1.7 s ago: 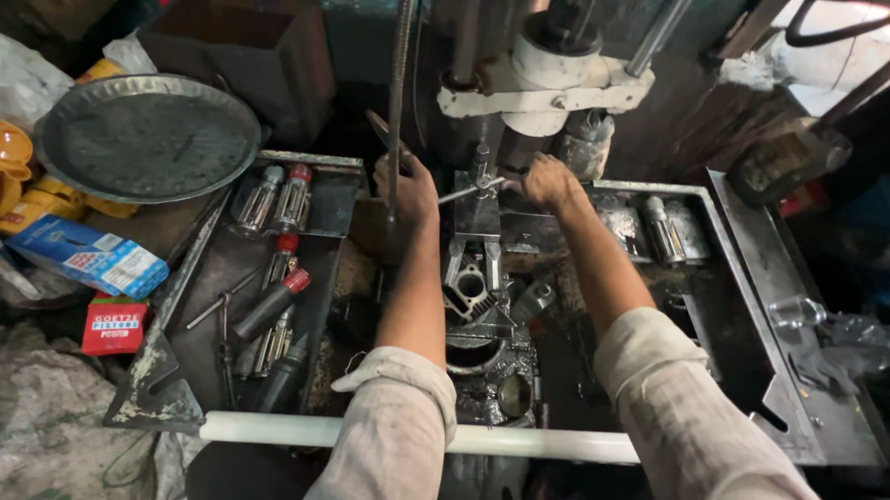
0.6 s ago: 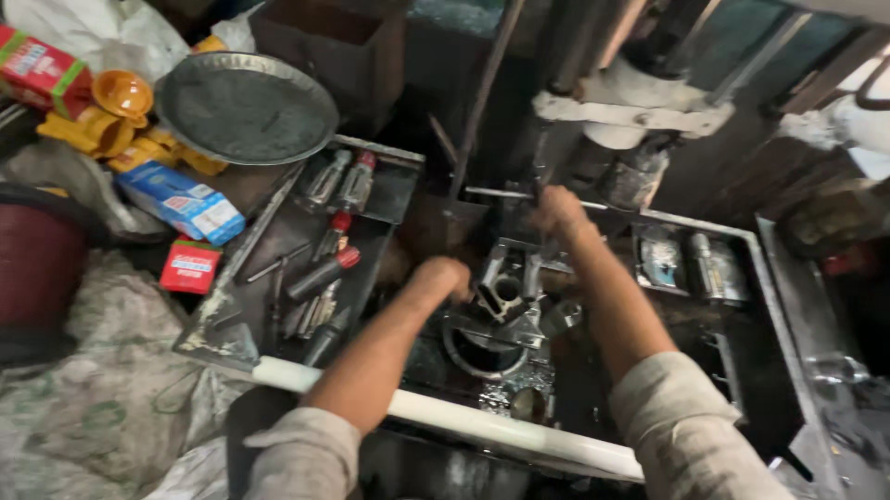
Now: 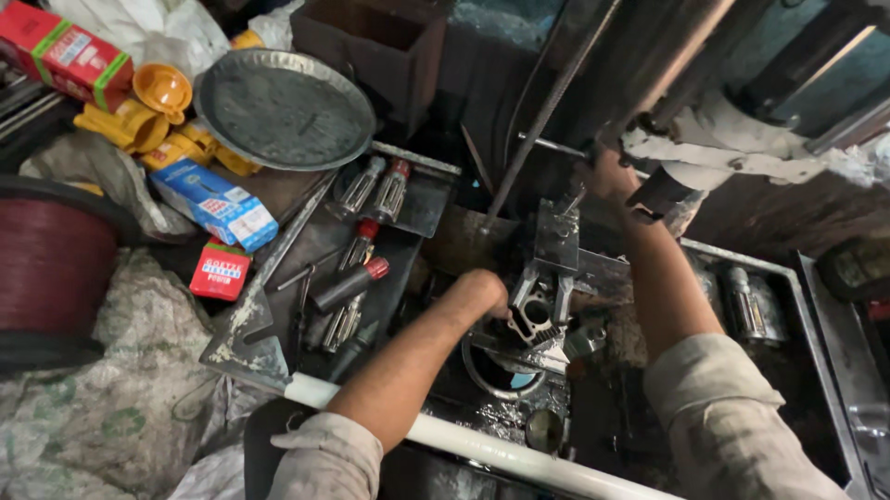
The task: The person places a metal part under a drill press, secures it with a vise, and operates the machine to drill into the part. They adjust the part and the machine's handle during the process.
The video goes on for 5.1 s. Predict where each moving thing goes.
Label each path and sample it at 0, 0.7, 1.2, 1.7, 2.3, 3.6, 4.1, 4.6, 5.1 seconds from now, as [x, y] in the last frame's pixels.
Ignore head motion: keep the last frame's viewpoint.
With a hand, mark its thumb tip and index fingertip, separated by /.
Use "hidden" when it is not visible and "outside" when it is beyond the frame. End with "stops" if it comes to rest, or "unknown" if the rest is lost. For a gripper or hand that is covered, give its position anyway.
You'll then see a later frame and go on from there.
red-capped honing tool: [366, 274] [366, 274] [366, 274] [366, 274] [366, 274] [563, 299] [616, 307] [585, 295] [568, 286]
dark grey cylindrical sleeve: [341, 289] [341, 289] [341, 289] [341, 289] hidden [543, 324] [356, 254] hidden hidden
left hand: [505, 326]/[493, 309] [509, 320]/[495, 302] [498, 303]/[482, 284] [409, 192]/[374, 177] [381, 199]/[359, 188] [534, 327]/[530, 318] [371, 274]/[357, 238] [573, 322]/[558, 279] [559, 298]/[569, 301]
right hand: [569, 157]/[579, 135] [562, 175]/[571, 158] [574, 225]/[591, 172] [584, 313]/[582, 296] [569, 310]/[562, 298] [557, 277]/[524, 280] [651, 267]/[628, 275] [612, 260]/[577, 265] [614, 267]/[578, 259]

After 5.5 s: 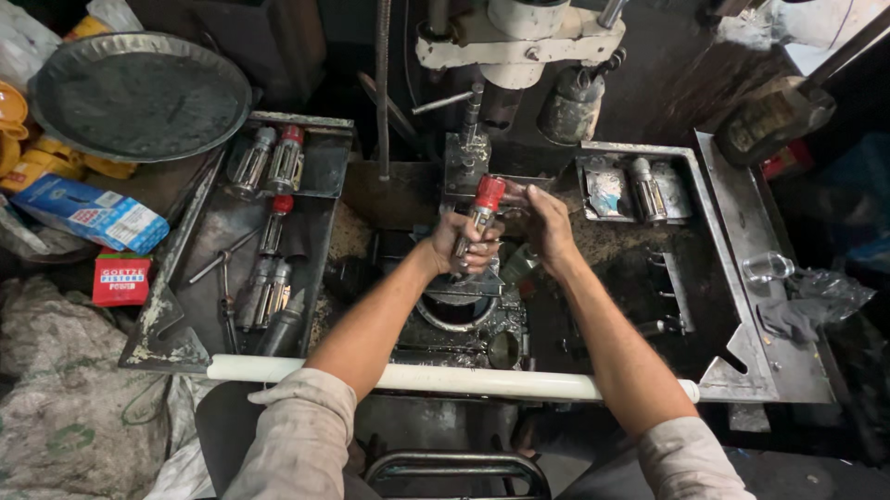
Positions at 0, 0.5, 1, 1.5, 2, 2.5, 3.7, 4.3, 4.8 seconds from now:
red-capped honing tool: [480, 217] [488, 216] [424, 180] [318, 160] [319, 152] [316, 160] stops
red-capped honing tool: [274, 225] [274, 225] [274, 225] [274, 225] [274, 225] [279, 215] [295, 225] [368, 195] [461, 204]
left hand: [472, 233]/[484, 234] [481, 235]/[499, 233] [429, 154]/[446, 174] [345, 164]/[319, 161] [331, 143]/[301, 118] [288, 203]/[285, 199] [301, 242]/[318, 206] [360, 215]/[361, 163] [459, 207]/[439, 170]
right hand: [533, 188]/[507, 184] [536, 197]/[512, 187] [496, 222]/[491, 209] [490, 242]/[480, 235] [498, 241]/[488, 232] [493, 250]/[484, 243] [489, 255]/[478, 249] [463, 243]/[460, 229] [470, 219]/[472, 201]

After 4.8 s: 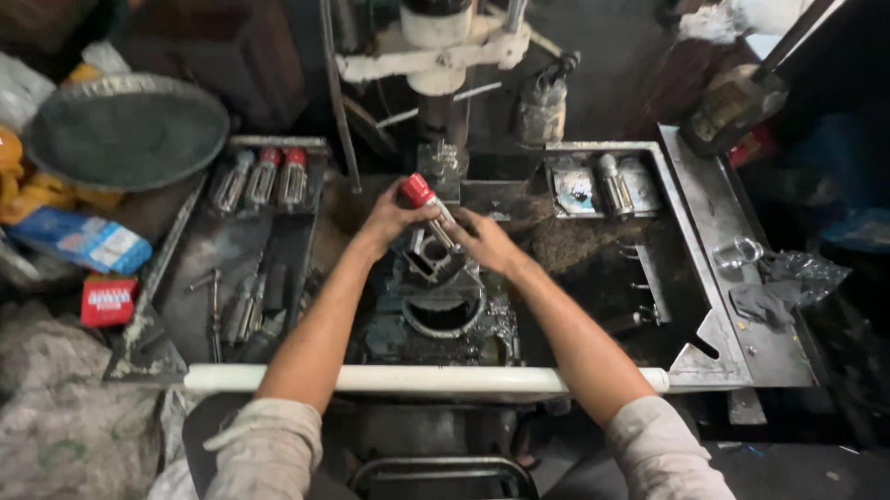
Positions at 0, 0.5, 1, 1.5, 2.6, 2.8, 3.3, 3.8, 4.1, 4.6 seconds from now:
red-capped honing tool: [432, 211] [430, 234] [440, 237] [442, 241] [444, 246] stops
long steel drive shaft: [626, 321] [626, 321] [626, 321] [626, 321] [616, 317] [586, 298] [564, 210] [487, 208] [475, 212] [466, 203]
left hand: [436, 215]/[417, 181] [445, 237]/[426, 209] [455, 249]/[441, 216] [445, 259]/[442, 226] [460, 264]/[454, 231] [460, 265]/[455, 230] [463, 269]/[459, 236] [464, 269]/[461, 247] stops
right hand: [447, 226]/[449, 209] [464, 236]/[464, 221] [449, 241]/[453, 220] [440, 248]/[448, 227] [646, 309]/[640, 338] [642, 294]/[633, 322] [636, 181]/[608, 183] [518, 167]/[521, 162] [475, 197]/[499, 182] [455, 202]/[471, 203]

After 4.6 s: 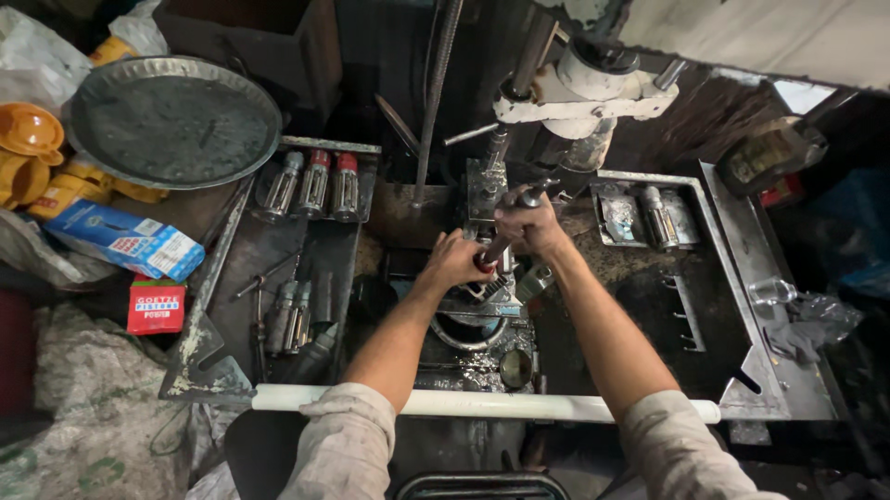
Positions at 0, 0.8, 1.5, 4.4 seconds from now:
long steel drive shaft: [515, 222] [514, 211] [519, 203] [519, 203]
left hand: [492, 281]/[489, 262] [507, 267]/[491, 242] [503, 262]/[479, 252] [363, 153]/[359, 115]
right hand: [504, 220]/[519, 222] [503, 191]/[520, 190] [639, 285]/[640, 263] outside

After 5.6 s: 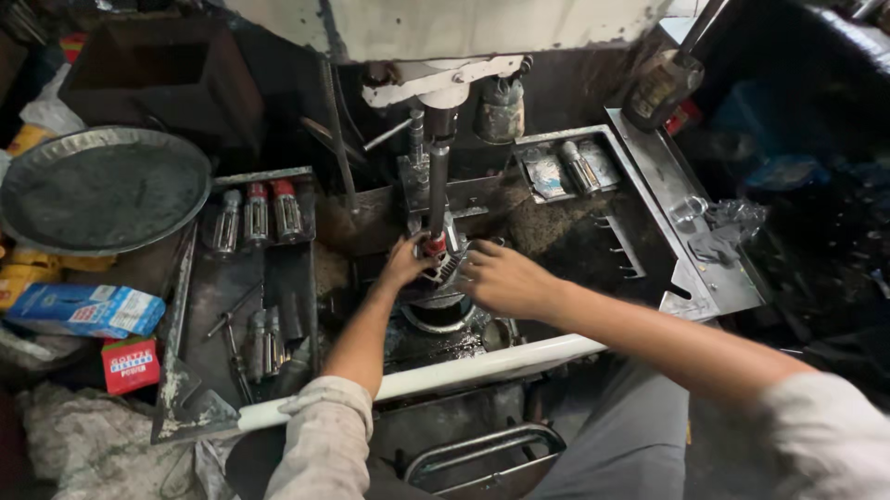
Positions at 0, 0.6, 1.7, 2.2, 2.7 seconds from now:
left hand: [449, 259]/[436, 217] [450, 268]/[421, 220] [450, 266]/[422, 209] [455, 261]/[416, 218] [458, 258]/[416, 229]
right hand: [481, 294]/[463, 282] [432, 258]/[424, 239] [438, 250]/[447, 236] [441, 257]/[435, 243] [441, 251]/[426, 242]

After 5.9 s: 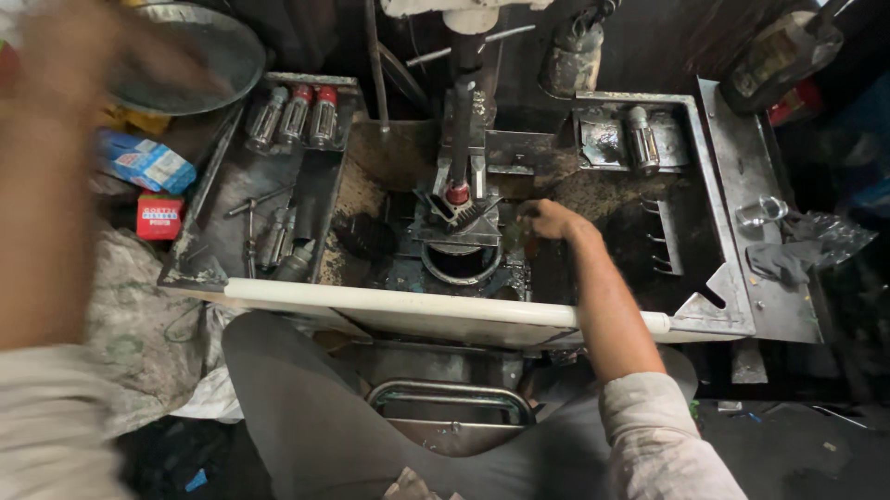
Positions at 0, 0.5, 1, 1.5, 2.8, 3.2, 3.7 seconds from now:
left hand: [263, 104]/[241, 56] [414, 216]/[397, 222] [420, 219]/[408, 223] [432, 224]/[421, 234] [428, 224]/[412, 218] [429, 224]/[413, 229] [434, 227]/[420, 216]
right hand: [518, 222]/[509, 215] [526, 228]/[521, 230] [524, 229]/[522, 230] [522, 231]/[519, 232] [516, 238]/[518, 249] stops

